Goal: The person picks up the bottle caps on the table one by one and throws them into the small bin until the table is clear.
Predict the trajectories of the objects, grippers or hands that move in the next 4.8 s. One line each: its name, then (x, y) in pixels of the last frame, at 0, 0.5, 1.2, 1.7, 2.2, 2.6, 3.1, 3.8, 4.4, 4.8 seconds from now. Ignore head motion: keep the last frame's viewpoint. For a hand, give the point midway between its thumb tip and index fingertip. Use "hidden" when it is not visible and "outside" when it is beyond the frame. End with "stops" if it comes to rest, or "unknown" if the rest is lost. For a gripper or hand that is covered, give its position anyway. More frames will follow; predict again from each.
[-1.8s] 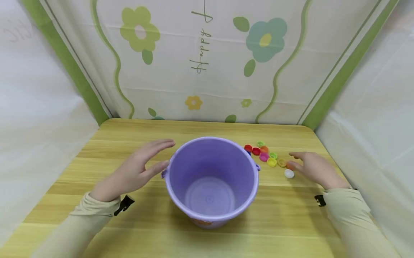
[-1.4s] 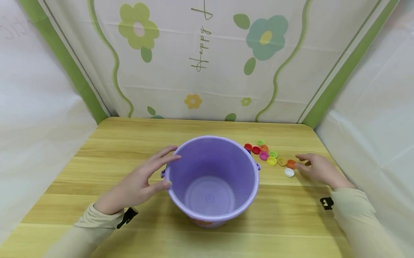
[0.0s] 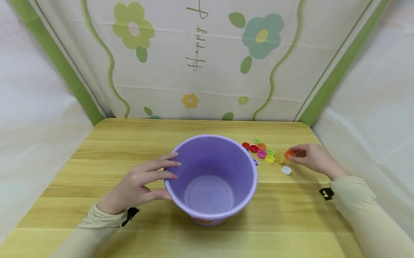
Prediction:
orange bottle cap: (290, 154) (279, 146) (249, 135) (216, 139) (197, 151) (193, 156) (201, 208) stops
right hand: (290, 156) (279, 147) (249, 139) (215, 144) (195, 157) (190, 162) (191, 156) (251, 134) (288, 166) (288, 173)

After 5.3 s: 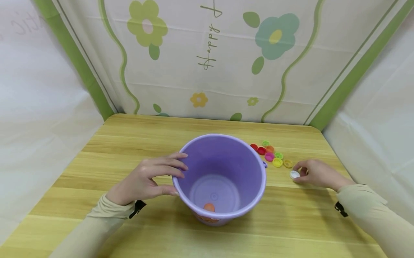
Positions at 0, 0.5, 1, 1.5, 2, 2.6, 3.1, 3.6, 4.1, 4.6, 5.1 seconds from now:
white bottle cap: (295, 175) (296, 172) (298, 156) (287, 134) (260, 117) (217, 133) (207, 146) (205, 158) (205, 183) stops
right hand: (295, 179) (296, 177) (299, 160) (288, 138) (261, 122) (220, 138) (209, 151) (207, 163) (206, 160) (222, 140) (255, 130)

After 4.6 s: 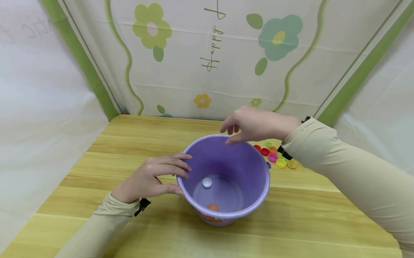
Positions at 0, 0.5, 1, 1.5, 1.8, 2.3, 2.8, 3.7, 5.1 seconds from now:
orange bottle cap: (273, 150) (273, 150) (273, 150) (273, 150) (275, 150) (276, 150) (278, 149) (282, 123) (223, 138)
right hand: (226, 140) (259, 131) (279, 149) (278, 150) (274, 151) (275, 152) (279, 150) (279, 126) (224, 142)

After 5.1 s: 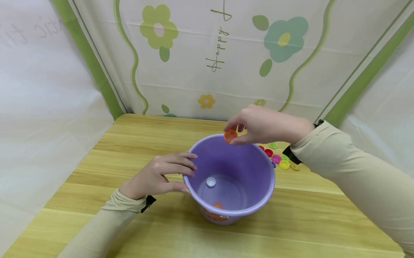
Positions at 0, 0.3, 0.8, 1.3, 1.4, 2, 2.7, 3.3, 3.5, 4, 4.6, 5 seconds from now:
orange bottle cap: (230, 135) (218, 142) (216, 144) (207, 190) stops
right hand: (229, 141) (218, 148) (216, 150) (214, 149) (215, 146) (237, 129) (275, 131) (276, 144) (274, 144) (272, 147) stops

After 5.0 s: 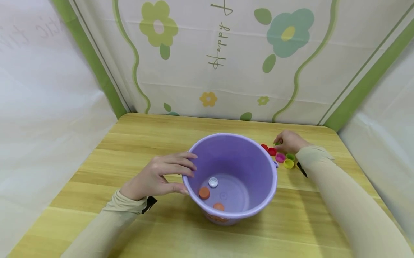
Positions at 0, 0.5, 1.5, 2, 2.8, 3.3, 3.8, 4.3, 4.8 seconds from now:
green bottle cap: (279, 142) (280, 141) (289, 124) (277, 120) (240, 134) (223, 147) (221, 148) (245, 201) (245, 201)
right hand: (276, 147) (276, 147) (286, 126) (274, 122) (235, 140) (219, 153) (216, 155) (217, 155) (223, 145)

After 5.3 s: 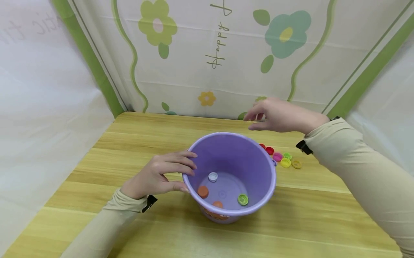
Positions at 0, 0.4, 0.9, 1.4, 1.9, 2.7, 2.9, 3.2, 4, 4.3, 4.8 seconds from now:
red bottle cap: (270, 150) (270, 150) (270, 150) (270, 150) (270, 148) (270, 148) (270, 148) (271, 149) (280, 127) (277, 120) (257, 127)
right hand: (249, 127) (271, 129) (285, 146) (273, 149) (269, 152) (269, 152) (269, 152) (270, 152) (277, 131) (274, 124) (253, 132)

